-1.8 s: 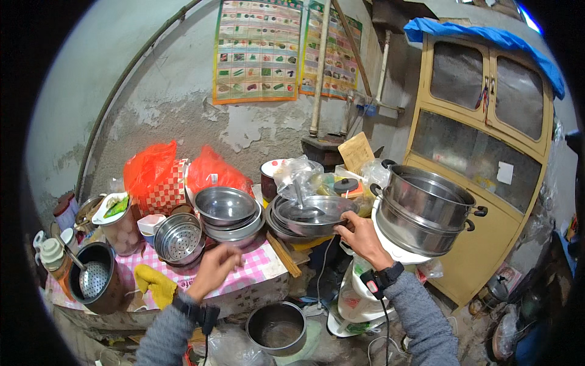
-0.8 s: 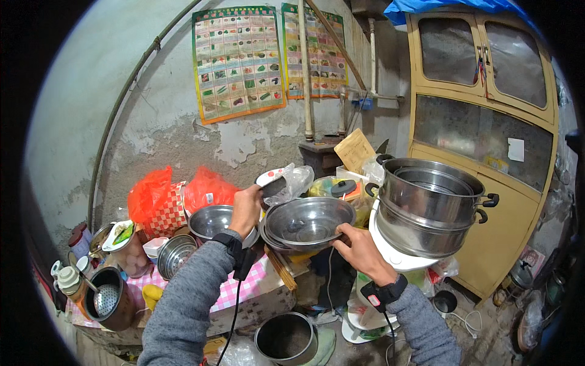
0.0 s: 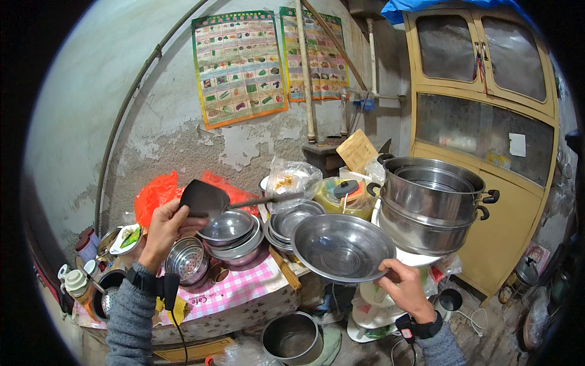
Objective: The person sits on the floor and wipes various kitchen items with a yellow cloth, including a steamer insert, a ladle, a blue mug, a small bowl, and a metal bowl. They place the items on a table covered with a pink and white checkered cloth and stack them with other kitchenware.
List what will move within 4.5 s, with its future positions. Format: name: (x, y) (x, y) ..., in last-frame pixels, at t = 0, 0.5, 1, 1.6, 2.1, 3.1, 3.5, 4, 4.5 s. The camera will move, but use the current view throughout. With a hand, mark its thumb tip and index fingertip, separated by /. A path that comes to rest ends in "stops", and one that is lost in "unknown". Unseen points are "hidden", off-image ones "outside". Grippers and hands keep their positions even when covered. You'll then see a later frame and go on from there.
large steel basin: (343, 247) (347, 258) (346, 262) (345, 264) (354, 283) (405, 314) (388, 310) (327, 329) outside
dark metal spatula: (230, 204) (231, 179) (249, 181) (209, 188) (245, 180) (421, 173) (423, 179) stops
left hand: (187, 205)/(195, 206) (209, 185)/(214, 184) (231, 189)/(234, 188) (175, 204)/(180, 199) (193, 199)/(202, 191) (404, 179)/(407, 157) (333, 259)/(330, 236) (284, 340)/(288, 336) outside
right hand: (377, 278)/(381, 267) (384, 292)/(388, 281) (385, 296)/(387, 286) (385, 299)/(387, 289) (396, 319)/(399, 306) (436, 347)/(441, 334) (418, 344)/(425, 331) (360, 362)/(363, 349) outside

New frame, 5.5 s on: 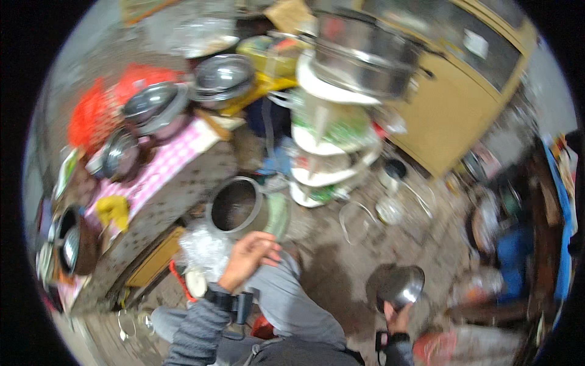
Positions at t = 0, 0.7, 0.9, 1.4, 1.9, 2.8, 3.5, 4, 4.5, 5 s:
large steel basin: (401, 287) (251, 192) (204, 187) (189, 190) (189, 190) (189, 190) (183, 204) stops
medium steel bowl: (222, 73) (222, 73) (222, 73) (222, 73) (231, 73) (194, 102) (238, 174) (434, 286) (443, 295) (451, 303)
left hand: (267, 242)/(273, 238) (186, 222)/(206, 211) (175, 222)/(190, 208) (174, 226)/(174, 215) (177, 226)/(175, 214) (178, 223)/(177, 207) (168, 231)/(171, 217) (160, 231)/(167, 223) stops
right hand: (412, 301)/(396, 299) (293, 230)/(294, 209) (244, 217)/(238, 194) (249, 95)/(257, 95) (260, 71)/(263, 76) (234, 91)/(241, 85) (308, 178)/(314, 171) (453, 303)/(458, 301) unknown

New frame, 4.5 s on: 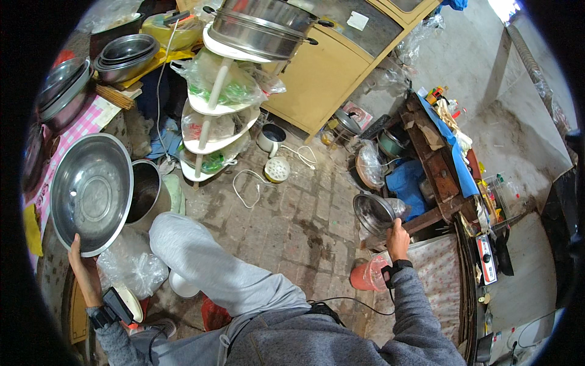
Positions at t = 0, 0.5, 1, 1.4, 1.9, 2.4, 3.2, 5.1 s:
large steel basin: (91, 194) (90, 196) (95, 193) (91, 198) (94, 184) (102, 185) (106, 183) (108, 180)
medium steel bowl: (363, 208) (372, 214) (312, 165) (111, 150) (88, 190) (104, 188) (106, 184) (107, 180)
stack of small steel bowls: (127, 50) (127, 50) (127, 50) (127, 50) (127, 50) (127, 50) (135, 53) (138, 55)
left hand: (73, 238)/(79, 230) (73, 240)/(77, 231) (85, 236)/(85, 226) (89, 230)/(83, 216) (85, 227)/(83, 215) (88, 224)/(89, 217) (94, 220)/(93, 215) (97, 215)/(93, 208)

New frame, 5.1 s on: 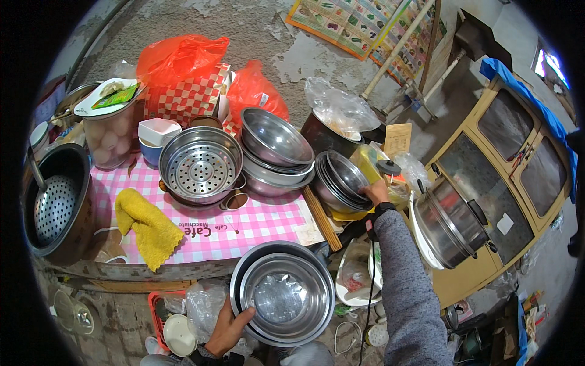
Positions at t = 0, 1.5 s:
large steel basin: (282, 292) (270, 295)
medium steel bowl: (285, 296) (272, 301)
stack of small steel bowls: (345, 179) (382, 208)
left hand: (253, 310)/(243, 289) (235, 312)/(233, 294)
right hand: (361, 189)/(368, 188) (402, 220)/(401, 222)

